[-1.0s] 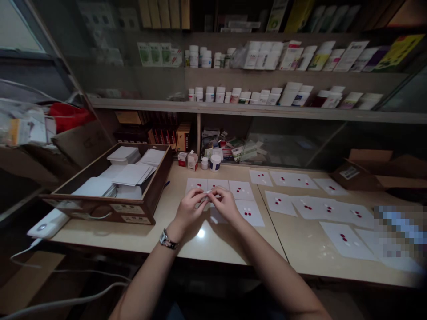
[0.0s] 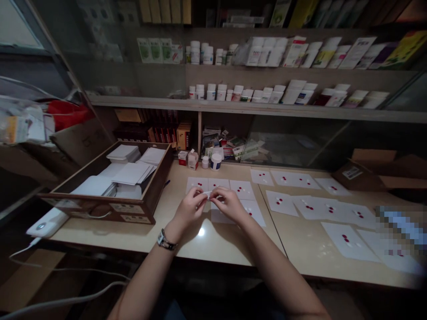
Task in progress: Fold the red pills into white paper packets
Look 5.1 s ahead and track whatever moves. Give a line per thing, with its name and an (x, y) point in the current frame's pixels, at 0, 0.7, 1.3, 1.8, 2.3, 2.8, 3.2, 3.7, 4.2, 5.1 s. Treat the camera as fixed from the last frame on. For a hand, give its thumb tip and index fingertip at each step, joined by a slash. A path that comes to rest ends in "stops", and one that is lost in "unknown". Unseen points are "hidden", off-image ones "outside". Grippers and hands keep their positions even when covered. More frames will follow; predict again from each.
left hand: (205, 201)/(211, 199) (206, 199)/(208, 199) (205, 200)/(208, 199) (203, 199)/(205, 202) (207, 196)/(201, 195) (204, 194)/(200, 193) (203, 192)/(202, 195) (204, 192)/(204, 197) (210, 199)/(205, 200) (206, 197)/(204, 198)

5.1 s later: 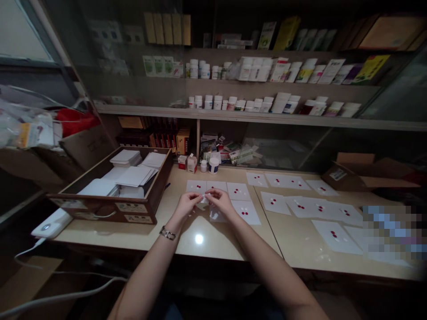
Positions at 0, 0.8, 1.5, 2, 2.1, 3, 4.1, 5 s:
folded white paper pill packet: (204, 196) (212, 193) (229, 179) (236, 173) stops
white paper square with red pills: (196, 187) (196, 187) (197, 183) (198, 186) (198, 186) (191, 210) (192, 217) (192, 214)
left hand: (205, 197)/(203, 199) (215, 198)/(210, 196) (207, 192)/(210, 189) (199, 190)/(203, 188) (196, 191)/(201, 187) (197, 234)/(196, 232) (185, 232)/(187, 233) (193, 235)/(188, 232)
right hand: (206, 194)/(207, 195) (214, 197)/(216, 196) unknown

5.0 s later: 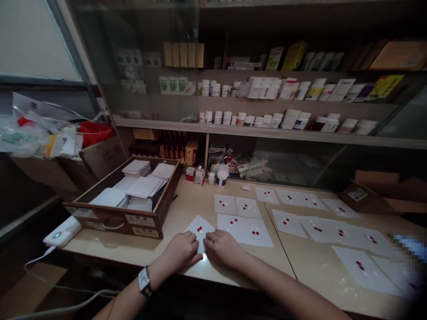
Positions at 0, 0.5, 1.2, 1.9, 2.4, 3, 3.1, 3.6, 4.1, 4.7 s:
left hand: (200, 254)/(195, 250) (193, 243)/(193, 248) (194, 235)/(195, 239) (195, 243)/(198, 246) (195, 245)/(198, 247) (193, 236)/(194, 242) (193, 234)/(193, 240) (191, 227)/(191, 233) (190, 226)/(191, 229) (193, 228)/(197, 223)
right hand: (208, 248)/(209, 248) (209, 249)/(209, 248) (207, 238)/(208, 241) (201, 231)/(196, 231) (198, 246)/(195, 244) (208, 236)/(207, 239) (206, 233)/(205, 235) (205, 226)/(203, 224) (207, 224)/(204, 221) (204, 224)/(202, 225)

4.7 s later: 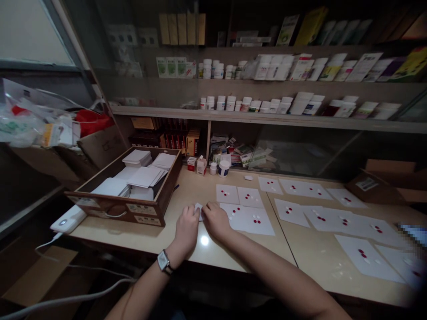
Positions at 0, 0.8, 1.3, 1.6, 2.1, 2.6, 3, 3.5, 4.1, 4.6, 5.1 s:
left hand: (194, 216)/(198, 212) (202, 224)/(199, 217) (207, 229)/(203, 215) (209, 232)/(206, 216) (207, 227)/(208, 218) (207, 228)/(207, 219) (205, 229)/(207, 221) (200, 221)/(202, 218) (199, 220)/(201, 212) (199, 221)/(202, 219) (199, 234)/(205, 220)
right hand: (205, 213)/(204, 213) (207, 226)/(206, 225) (212, 228)/(209, 227) (212, 226)/(210, 228) (212, 228)/(211, 232) (214, 226)/(215, 228) (208, 227)/(208, 227) (204, 218)/(203, 220) (204, 216)/(204, 216) (206, 229)/(204, 226) (207, 233)/(204, 225)

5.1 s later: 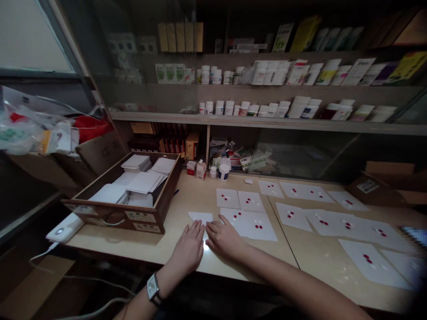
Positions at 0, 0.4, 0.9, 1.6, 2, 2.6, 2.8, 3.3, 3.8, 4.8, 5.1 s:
white paper square with red pills: (202, 219) (198, 218) (197, 220) (202, 216) (207, 204) (211, 201) (214, 200) (213, 203) (216, 202) (220, 202) (220, 202)
left hand: (200, 242)/(205, 227) (205, 243)/(205, 226) (206, 245)/(205, 226) (204, 245)/(207, 226) (207, 211)/(205, 206) (216, 208)/(213, 208) (214, 208)/(214, 209) (210, 207)/(208, 209) (213, 207)/(209, 208) (214, 210)/(217, 207) (215, 206)/(213, 203)
right hand: (207, 240)/(204, 232) (208, 217)/(205, 210) (205, 219)/(203, 216) (207, 224)/(206, 219) (211, 211)/(208, 208) (214, 208)/(216, 213) (216, 208)/(219, 213) (213, 211)/(215, 212) (214, 208)/(218, 211) (215, 208)/(216, 209) (216, 209)/(216, 208)

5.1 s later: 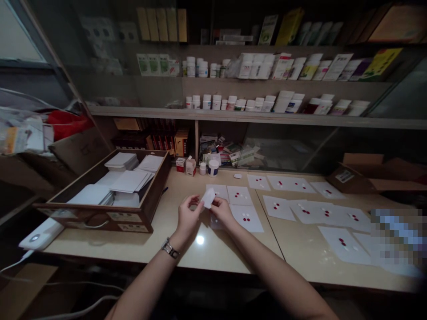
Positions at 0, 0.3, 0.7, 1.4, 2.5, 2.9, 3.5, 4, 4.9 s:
white paper square with red pills: (208, 197) (206, 197) (204, 196) (201, 196) (202, 198) (204, 200) (208, 206) (209, 213) (207, 213)
left hand: (203, 202)/(202, 199) (203, 202)/(200, 203) (202, 201)/(198, 202) (204, 203)/(200, 203) (207, 208)/(205, 206) (205, 203)/(204, 206) (209, 203)/(207, 210) (208, 211)/(206, 212) (204, 207)/(201, 206)

